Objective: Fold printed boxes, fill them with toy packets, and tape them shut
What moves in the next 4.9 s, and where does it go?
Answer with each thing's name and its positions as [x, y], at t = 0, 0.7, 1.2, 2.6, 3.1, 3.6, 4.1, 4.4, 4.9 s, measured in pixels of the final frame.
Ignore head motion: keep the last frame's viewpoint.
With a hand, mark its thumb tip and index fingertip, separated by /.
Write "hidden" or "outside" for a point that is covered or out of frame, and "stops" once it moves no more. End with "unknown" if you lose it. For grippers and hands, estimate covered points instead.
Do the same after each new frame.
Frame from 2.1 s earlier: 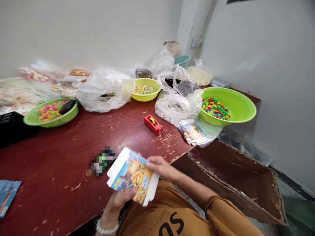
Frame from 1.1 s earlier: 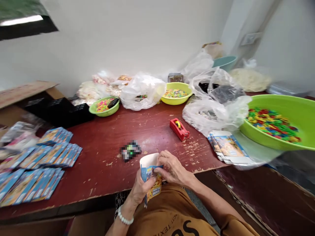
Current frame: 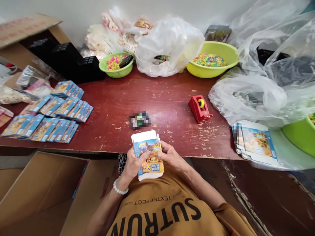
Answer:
blue printed toy box: [148, 156] [149, 153] [147, 147] [145, 154] [145, 155] stops
left hand: [151, 151]/[149, 147] [152, 156]/[151, 151] [144, 139]/[134, 133] [137, 144]/[138, 145] [139, 145]/[138, 148] [139, 148]/[141, 147] [144, 143]/[141, 145] stops
right hand: [156, 154]/[150, 146] [156, 150]/[152, 147] [155, 138]/[154, 131] [149, 141]/[149, 143] [146, 142]/[150, 144] [151, 144]/[149, 144] [202, 111]/[199, 109] [203, 110]/[206, 115] [205, 119]/[209, 124]

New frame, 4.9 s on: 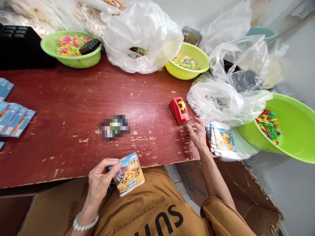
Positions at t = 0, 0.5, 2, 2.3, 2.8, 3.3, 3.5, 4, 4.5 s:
blue printed toy box: [128, 174] [123, 177] [84, 163] [61, 157] [72, 147] [93, 148] [84, 150] [97, 143] [101, 144]
black tray filled with toys: [115, 127] [115, 127] [115, 127] [114, 129] [116, 128] [113, 129] [117, 129] [113, 135] [116, 138]
left hand: [120, 162]/[117, 163] [116, 171]/[116, 168] [63, 177]/[55, 174] [46, 169]/[50, 165] [80, 159]/[62, 141] [99, 158]/[90, 139] [93, 161]/[83, 138] [99, 156]/[89, 133] [101, 159]/[94, 134]
right hand: [187, 124]/[189, 128] [121, 169]/[120, 152] [122, 148]/[122, 132] [123, 132]/[115, 116] [122, 138]/[114, 119] [104, 140]/[100, 111] [120, 141]/[110, 120] [116, 146]/[106, 124] [115, 149]/[112, 124]

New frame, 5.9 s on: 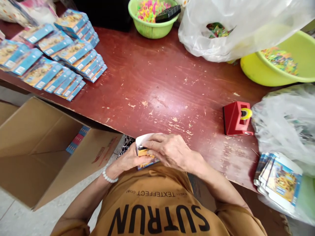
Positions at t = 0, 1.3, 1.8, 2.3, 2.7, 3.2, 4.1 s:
blue printed toy box: [146, 152] [147, 155] [148, 154] [151, 154] [150, 145] [156, 117] [157, 118]
left hand: [155, 157]/[156, 145] [140, 147]/[139, 146] [140, 140]/[138, 145] [148, 147]/[149, 147] [145, 138]/[144, 138] [150, 117]/[156, 115] [153, 117]/[157, 115]
right hand: [148, 150]/[142, 147] [155, 146]/[156, 144] [152, 140]/[156, 142] [161, 146]/[159, 145] [176, 136]/[175, 131] unknown

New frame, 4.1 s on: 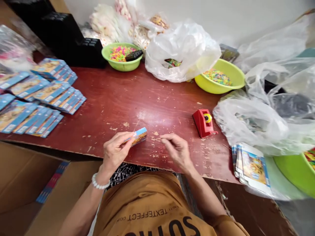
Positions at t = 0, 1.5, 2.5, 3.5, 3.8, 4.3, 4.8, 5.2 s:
blue printed toy box: [137, 137] [130, 136] [87, 125] [81, 129] stops
empty black compartment tray: [134, 55] [134, 55] [134, 55] [134, 55] [134, 55] [130, 56] [130, 53] [118, 92]
left hand: [133, 137]/[136, 134] [127, 135]/[126, 129] [93, 131]/[95, 122] [125, 118]/[126, 110] [126, 103]/[123, 96] [127, 100]/[123, 93] [127, 101]/[124, 93] [110, 82]/[114, 85]
right hand: [164, 138]/[160, 138] [152, 131]/[156, 122] [153, 132]/[152, 129] [149, 111]/[148, 110] [149, 104]/[147, 103] [130, 59]/[133, 48] [127, 58]/[134, 46] [120, 101]/[115, 85]

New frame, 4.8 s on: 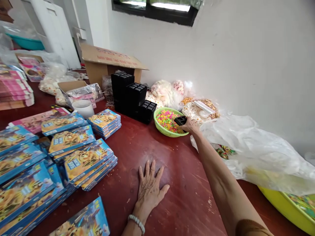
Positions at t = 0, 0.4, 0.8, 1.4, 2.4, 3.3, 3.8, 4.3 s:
empty black compartment tray: [181, 121] [161, 172] [163, 173] [165, 173] [165, 171] [172, 177] [181, 179] [174, 172]
green basket of colorful toy rings: [171, 122] [171, 122] [171, 122] [171, 122] [178, 127] stops
left hand: [164, 184]/[162, 167] [163, 167]/[160, 160] [162, 168]/[159, 165] [165, 167]/[160, 163] [167, 168]/[160, 162] [176, 181]/[175, 170] [164, 168]/[158, 162] [165, 169]/[158, 164]
right hand: [178, 126]/[187, 118] [159, 188]/[159, 158] unknown

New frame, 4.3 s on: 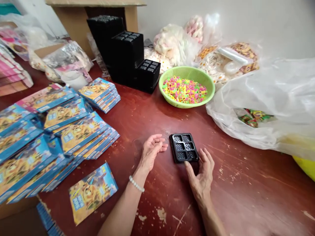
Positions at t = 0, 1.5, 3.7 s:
left hand: [165, 141]/[160, 137] [179, 102]/[172, 110] [194, 63]/[195, 65]
right hand: [186, 160]/[197, 149] [196, 98]/[195, 100] [195, 100]/[196, 97]

